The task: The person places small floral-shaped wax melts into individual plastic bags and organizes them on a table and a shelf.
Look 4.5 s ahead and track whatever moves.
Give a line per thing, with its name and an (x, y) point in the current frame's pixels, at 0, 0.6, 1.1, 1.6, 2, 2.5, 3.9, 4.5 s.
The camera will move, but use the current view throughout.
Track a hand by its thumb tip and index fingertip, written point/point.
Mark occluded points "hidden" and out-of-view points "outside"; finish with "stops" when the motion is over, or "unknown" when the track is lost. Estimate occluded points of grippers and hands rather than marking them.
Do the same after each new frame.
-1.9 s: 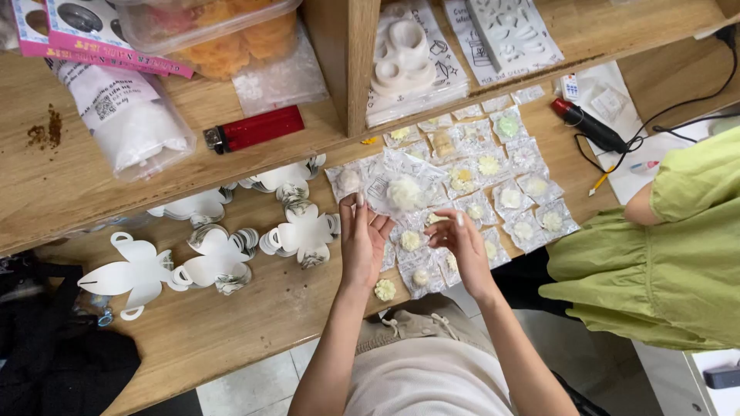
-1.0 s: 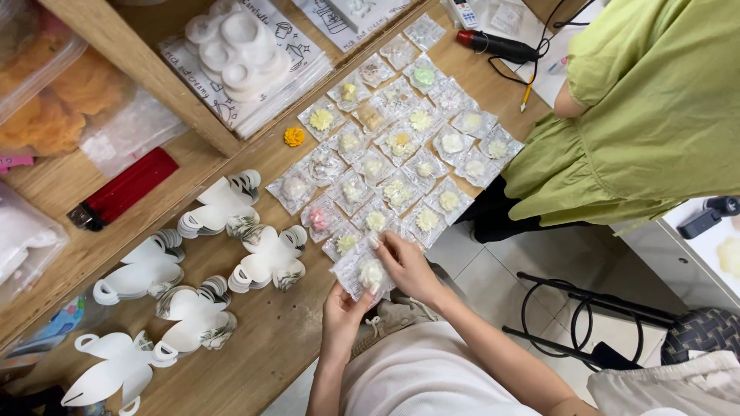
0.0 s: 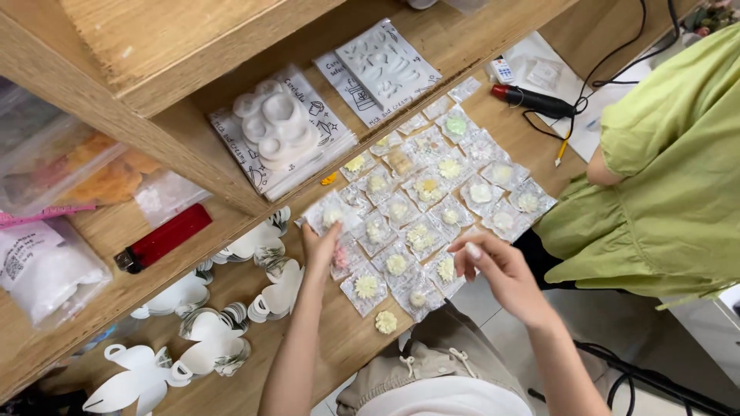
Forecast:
bagged white wax flower: (331, 216) hidden hidden (297, 179) stops
white wax flower: (527, 202) (527, 202) (527, 202) (527, 202) (527, 202) (531, 173) (342, 395) (335, 375)
printed plastic bag: (531, 201) (531, 201) (531, 201) (531, 201) (531, 201) (533, 172) (340, 381) (341, 365)
left hand: (338, 222)/(320, 215) (312, 180)/(304, 170) (301, 178)/(286, 167) (298, 187)/(265, 164) (383, 218)/(357, 199) (450, 253)/(439, 240) (312, 382)/(322, 380) (303, 366)/(307, 374)
right hand: (471, 250)/(452, 251) (510, 279)/(495, 282) (522, 273)/(507, 277) (517, 249)/(515, 251) (500, 217)/(497, 223) (539, 190)/(536, 194) (379, 346)/(378, 353) (372, 327)/(371, 330)

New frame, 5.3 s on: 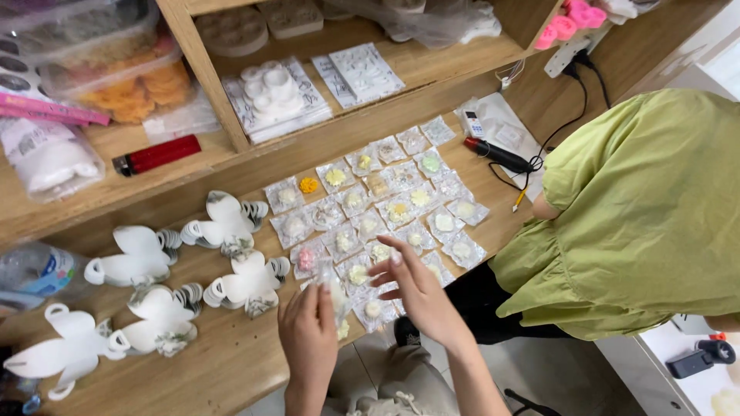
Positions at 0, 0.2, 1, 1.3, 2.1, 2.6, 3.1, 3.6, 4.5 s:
white wax flower: (334, 297) hidden hidden hidden hidden (313, 304) (306, 261) (348, 257) (428, 238)
printed plastic bag: (332, 289) (351, 266) (335, 285) (339, 292) (343, 293) (321, 305) (323, 264) (350, 256) (328, 268)
left hand: (326, 290)/(328, 303) (381, 288)/(375, 292) (346, 291)/(335, 275) (356, 299)/(347, 284) (351, 291)/(339, 279) (287, 307)/(318, 280) (284, 268)/(286, 238) (312, 252)/(315, 216) (299, 263)/(308, 237)
right hand: (394, 257)/(377, 241) (370, 270)/(354, 250) (370, 290)/(361, 267) (372, 289)/(366, 270) (360, 272)/(355, 264) (340, 323)/(332, 317) (357, 274)/(353, 260) (358, 285)/(354, 242) (428, 250)/(435, 229)

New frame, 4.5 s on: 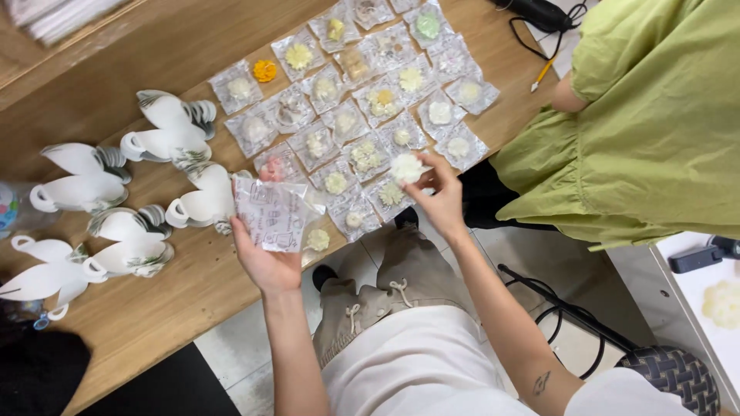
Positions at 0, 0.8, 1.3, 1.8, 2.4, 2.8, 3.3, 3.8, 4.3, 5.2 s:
white wax flower: (406, 169) (499, 121) (496, 135) stops
printed plastic bag: (273, 215) (288, 213) (333, 220) (279, 237) (271, 260) (250, 281) (270, 291) (287, 288) (321, 262) (313, 243)
left hand: (231, 216)/(243, 178) (250, 214)/(265, 182) (302, 208)/(317, 209) (256, 237)/(258, 235) (235, 261)/(193, 251) (221, 261)/(208, 238) (239, 294)/(200, 245) (265, 276)/(266, 259) (314, 251)/(313, 236) (267, 221)/(282, 212)
right hand: (404, 185)/(416, 158) (485, 121)/(513, 118) (333, 165)/(329, 164) (281, 206)/(303, 216) (284, 215)/(291, 223) (279, 296)/(264, 287) (286, 256)/(264, 235) (322, 252)/(300, 252) (330, 260)/(336, 254) (328, 207)/(320, 222)

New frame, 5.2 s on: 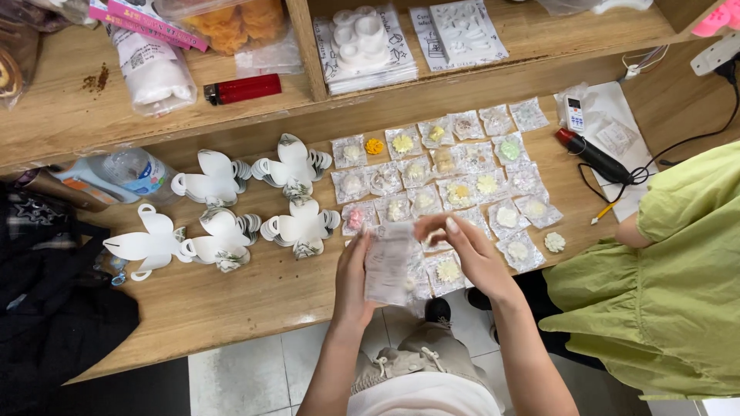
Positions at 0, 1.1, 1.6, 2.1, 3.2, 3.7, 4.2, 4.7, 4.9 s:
printed plastic bag: (391, 263) (375, 249) (399, 251) (473, 245) (449, 227) (423, 226) (433, 46) (473, 15) (473, 23)
flat white silicone mold: (465, 30) (465, 30) (465, 30) (465, 30) (463, 23) (455, 13) (480, 21) outside outside
left hand: (361, 235)/(376, 231) (345, 246)/(358, 241) (365, 242)/(380, 245) (443, 223)/(436, 240) (428, 237)/(429, 214) (402, 233)/(406, 209) (412, 78)/(406, 34) (455, 30)/outside (456, 39)/(441, 5)
right hand: (427, 226)/(416, 237) (387, 206)/(400, 222) (418, 210)/(423, 222) (482, 207)/(485, 207) (439, 54)/outside (445, 43)/outside (455, 50)/(465, 23) outside outside

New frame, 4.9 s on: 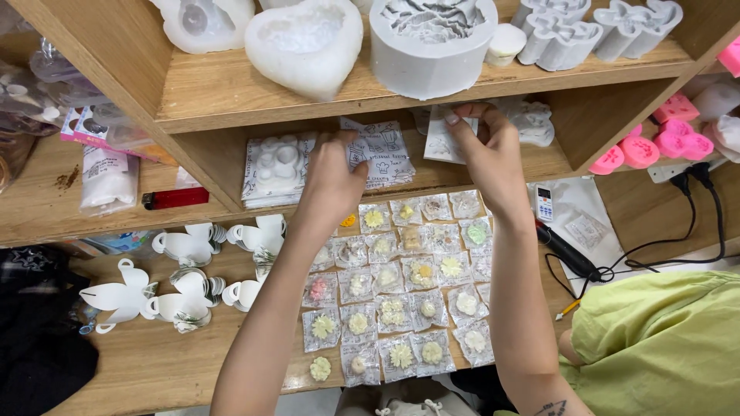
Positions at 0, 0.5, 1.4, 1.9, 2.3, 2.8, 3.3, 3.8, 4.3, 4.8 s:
flat white silicone mold: (450, 134) (400, 139) (420, 142) (427, 140) (426, 144) (392, 146) (388, 151) stops
left hand: (363, 164)/(352, 134) (367, 176)/(358, 145) (390, 199)/(384, 151) (369, 204)/(386, 143) (372, 206)/(390, 140) (372, 202)/(370, 103) (376, 203)/(374, 105) (377, 203)/(367, 109) (375, 206)/(367, 142) (381, 202)/(371, 121)
right hand: (450, 120)/(452, 116) (396, 127)/(395, 126) (411, 156)/(423, 126) (409, 169)/(437, 128) (406, 168)/(437, 130) (405, 151)/(390, 138) (397, 153)/(383, 140) (396, 153)/(382, 137) (391, 155)/(383, 135) (390, 154)/(385, 125)

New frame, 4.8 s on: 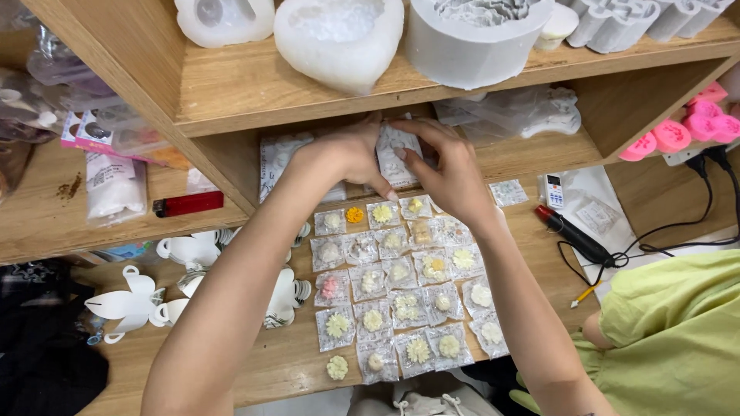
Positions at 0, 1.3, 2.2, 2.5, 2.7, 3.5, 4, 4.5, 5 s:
left hand: (390, 203)/(375, 117) (393, 203)/(370, 128) (373, 253)/(368, 194) unknown
right hand: (401, 152)/(395, 121) (395, 161)/(403, 123) (497, 324)/(510, 321) (479, 360)/(490, 352) (477, 346)/(487, 335) (505, 339)/(503, 323) (542, 319)/(533, 317) (541, 274)/(522, 276) (510, 222)/(504, 231)

